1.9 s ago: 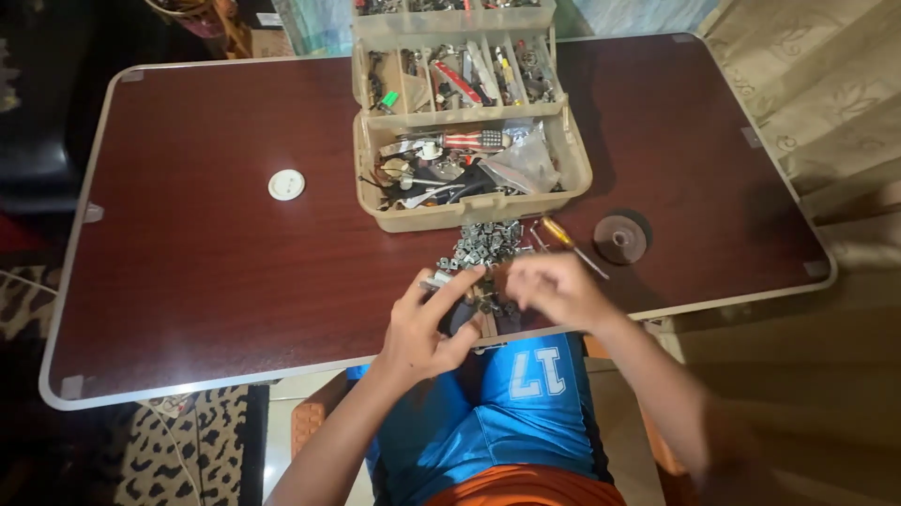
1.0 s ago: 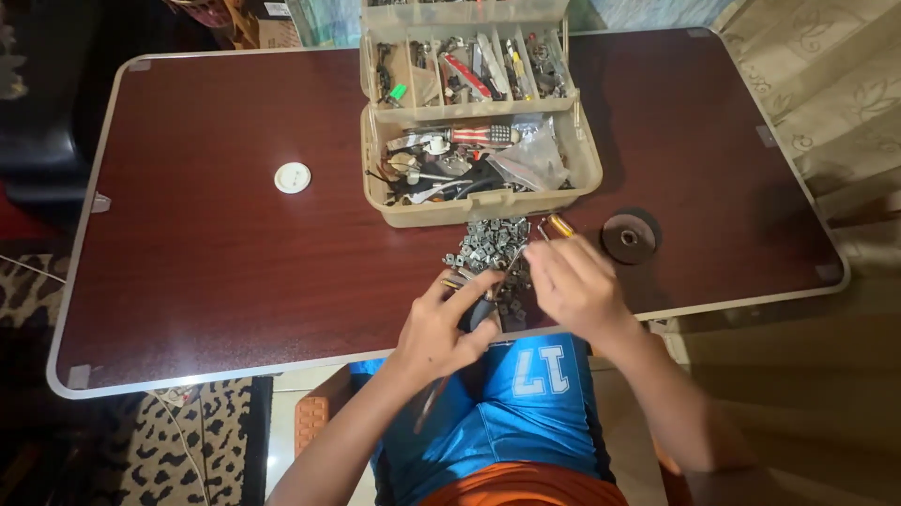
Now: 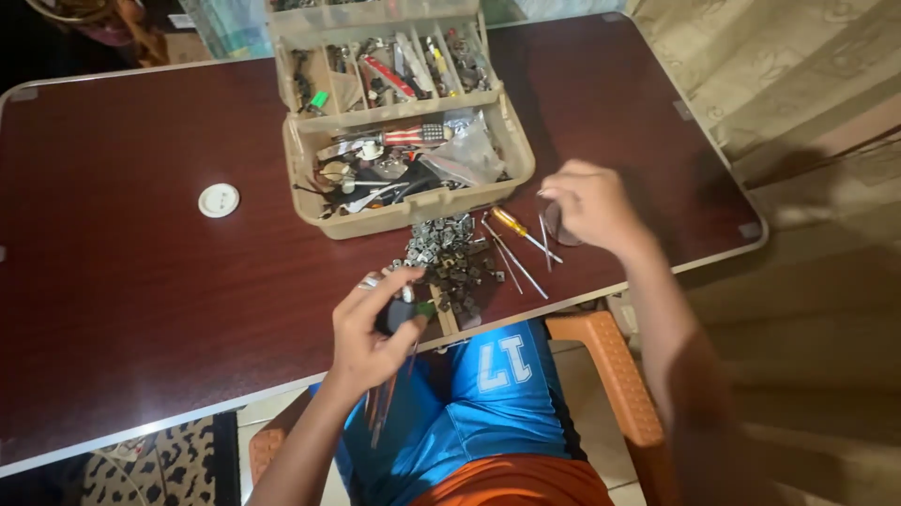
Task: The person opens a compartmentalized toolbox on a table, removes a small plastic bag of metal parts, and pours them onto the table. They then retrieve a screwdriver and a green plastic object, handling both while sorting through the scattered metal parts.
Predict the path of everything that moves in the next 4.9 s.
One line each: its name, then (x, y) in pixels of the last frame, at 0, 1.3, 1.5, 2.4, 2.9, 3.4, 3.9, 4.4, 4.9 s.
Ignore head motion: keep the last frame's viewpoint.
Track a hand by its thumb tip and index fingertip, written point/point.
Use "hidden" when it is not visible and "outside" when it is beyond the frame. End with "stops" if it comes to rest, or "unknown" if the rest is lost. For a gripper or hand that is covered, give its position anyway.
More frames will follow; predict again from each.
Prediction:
green and black hex key holder: (401, 313) (416, 304) (423, 307) (432, 303) (434, 315) (436, 320) (446, 324) stops
short silver hex key: (545, 239) (525, 217) stops
left hand: (420, 312)/(420, 276) (415, 302)/(425, 261) (422, 306)/(426, 268) (434, 299)/(443, 259) (466, 323)/(441, 309) (471, 336)/(449, 309) (476, 336)/(455, 315) (480, 335)/(455, 305) (484, 337)/(455, 309)
right hand: (549, 187)/(542, 191) (441, 294)/(450, 301) (447, 293)/(452, 303) (456, 294)/(454, 296) (465, 304)/(461, 317) (468, 316)/(461, 318) (471, 320)/(467, 321) (471, 313)/(469, 320) (477, 305)/(471, 313)

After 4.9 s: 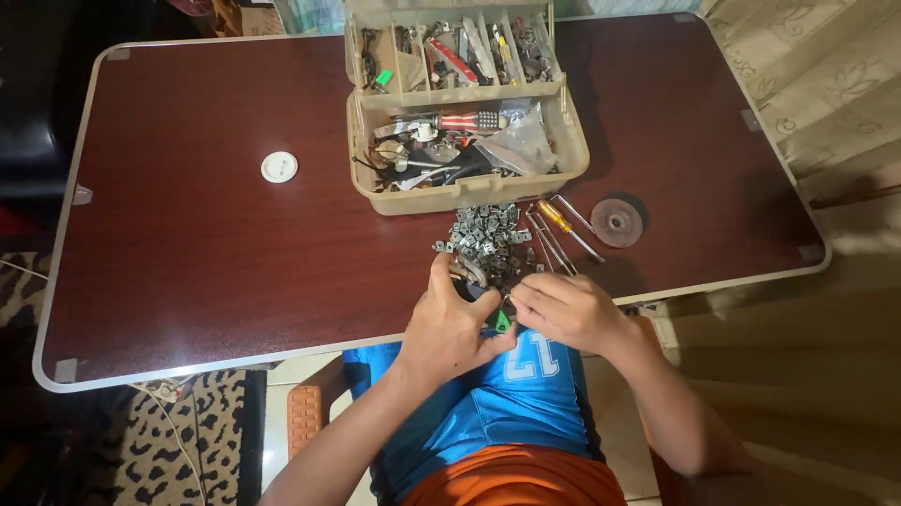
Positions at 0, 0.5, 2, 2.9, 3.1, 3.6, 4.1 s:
right hand: (518, 292)/(511, 299) (526, 281)/(519, 285) (513, 269)/(503, 277) (521, 257)/(510, 265) (524, 257)/(515, 266) (527, 252)/(517, 258) (532, 246)/(522, 251)

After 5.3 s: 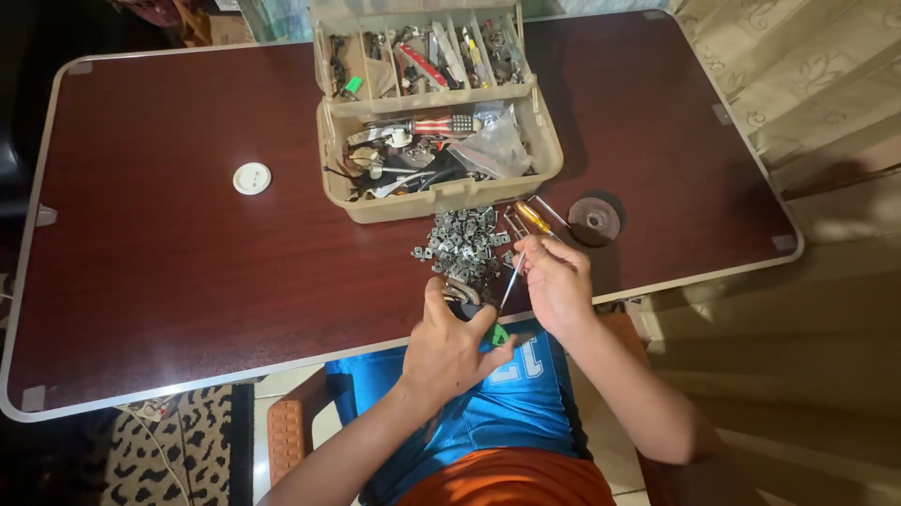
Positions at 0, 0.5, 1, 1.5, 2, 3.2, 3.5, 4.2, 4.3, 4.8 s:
green and black hex key holder: (484, 322) (481, 333) (489, 341) (465, 325) (453, 312) (488, 278) (505, 254) (491, 271) (492, 267) (513, 272)
thin silver hex key: (512, 281) (543, 264) (584, 232) (582, 236) (556, 237) hidden hidden hidden hidden hidden
left hand: (520, 337)/(487, 311) (515, 350)/(488, 326) (518, 357)/(493, 329) (495, 334)/(471, 314) (484, 322)/(461, 291) (498, 285)/(495, 235) (472, 281)/(462, 230) (479, 278)/(465, 255) (484, 275)/(471, 252) (535, 294)/(534, 272)
right hand: (526, 237)/(518, 243) (615, 194)/(607, 204) (594, 210)/(581, 212) (607, 222)/(596, 218) (550, 235)/(543, 227) (476, 318)/(479, 329) (482, 280)/(493, 278) (481, 301)/(491, 245) (468, 313)/(507, 231) (499, 294)/(502, 267)

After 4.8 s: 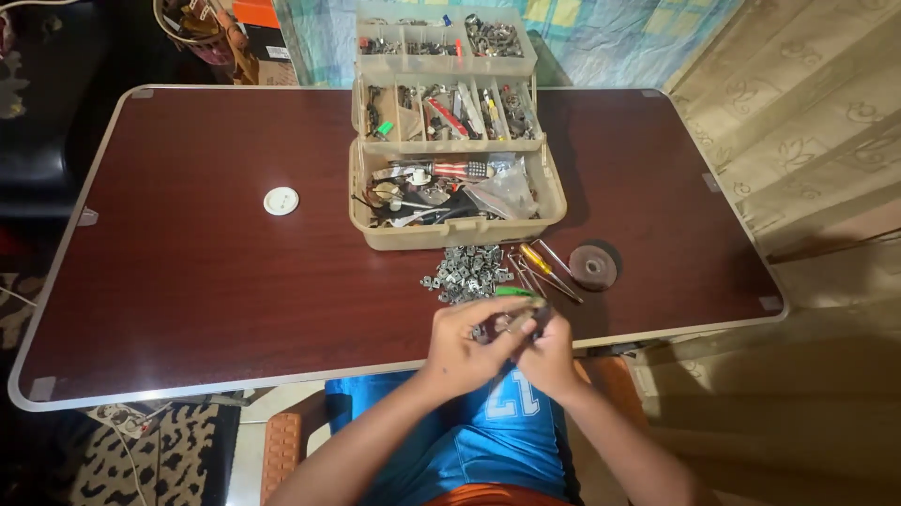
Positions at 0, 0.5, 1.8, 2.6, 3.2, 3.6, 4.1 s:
green and black hex key holder: (518, 302) (552, 309) (501, 318) (494, 319) (489, 314) (487, 315) (479, 312)
left hand: (539, 319)/(539, 298) (527, 340)/(530, 282) (488, 341)/(514, 335) (485, 341)/(505, 332) (483, 328)/(497, 326) (493, 330)/(494, 332) (499, 334)/(506, 311)
right hand: (502, 325)/(506, 300) (527, 354)/(537, 321) (525, 306)/(523, 280) (502, 298)/(514, 289) (496, 297)/(518, 278) (490, 301)/(512, 288) (519, 321)/(515, 294)

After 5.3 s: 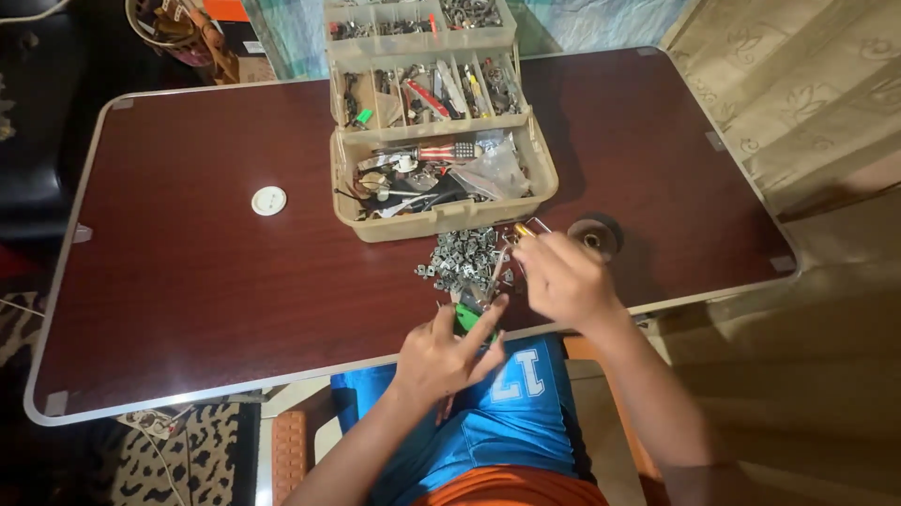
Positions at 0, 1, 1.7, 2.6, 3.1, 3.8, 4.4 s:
green and black hex key holder: (472, 315) (457, 336) (429, 315) (423, 312) (424, 319) (439, 315) (462, 328)
medium long hex key: (498, 270) (565, 157) (611, 195) (514, 250) (511, 249) (548, 264) (548, 264)
left hand: (499, 337)/(501, 306) (487, 362)/(487, 329) (449, 332)/(445, 307) (451, 330)/(462, 304) (453, 334)/(472, 312) (466, 331)/(468, 316) (488, 343)/(480, 324)
right hand: (523, 246)/(517, 243) (630, 152)/(618, 148) (624, 191)/(685, 168) (531, 252)/(530, 252) (521, 248)/(525, 240) (462, 318)/(438, 298) (438, 309)/(442, 300)

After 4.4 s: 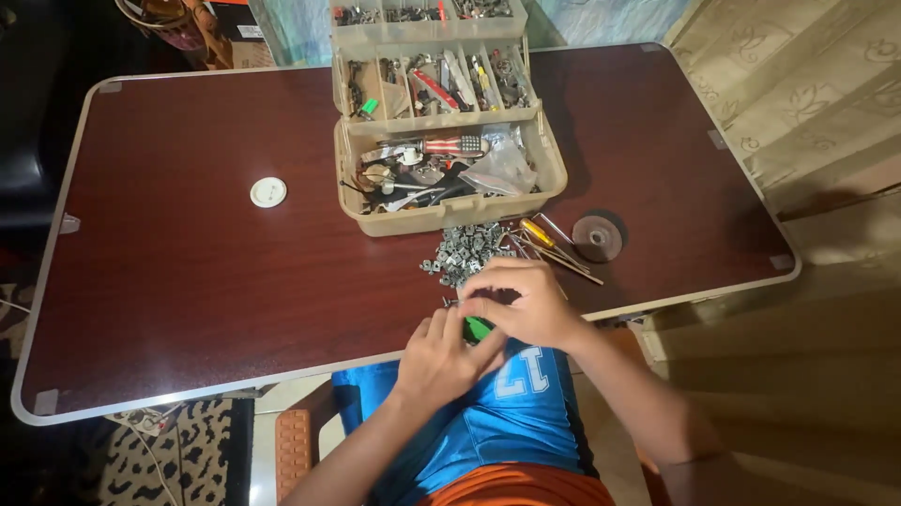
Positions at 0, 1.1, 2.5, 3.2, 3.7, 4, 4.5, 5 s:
green and black hex key holder: (477, 326) (496, 351) (457, 320) (472, 321) (475, 315) (479, 323) (490, 340) (493, 346)
large long hex key: (466, 294) (583, 230) (560, 226) stops
largest thick hex key: hidden hidden hidden (469, 294) (476, 282) (498, 270) (545, 257) (567, 255)
left hand: (504, 341)/(495, 321) (529, 388)/(526, 354) (484, 339)/(500, 308) (491, 345)/(503, 323) (490, 336)/(488, 326) (503, 351)/(501, 328) (511, 369)/(514, 348) (514, 380)/(520, 355)
right hand: (456, 306)/(459, 297) (693, 176)/(676, 163) (589, 193)/(587, 185) (462, 301)/(455, 296) (470, 275)/(464, 270) (514, 236)/(507, 239) (590, 204)/(578, 206) (637, 194)/(622, 183)

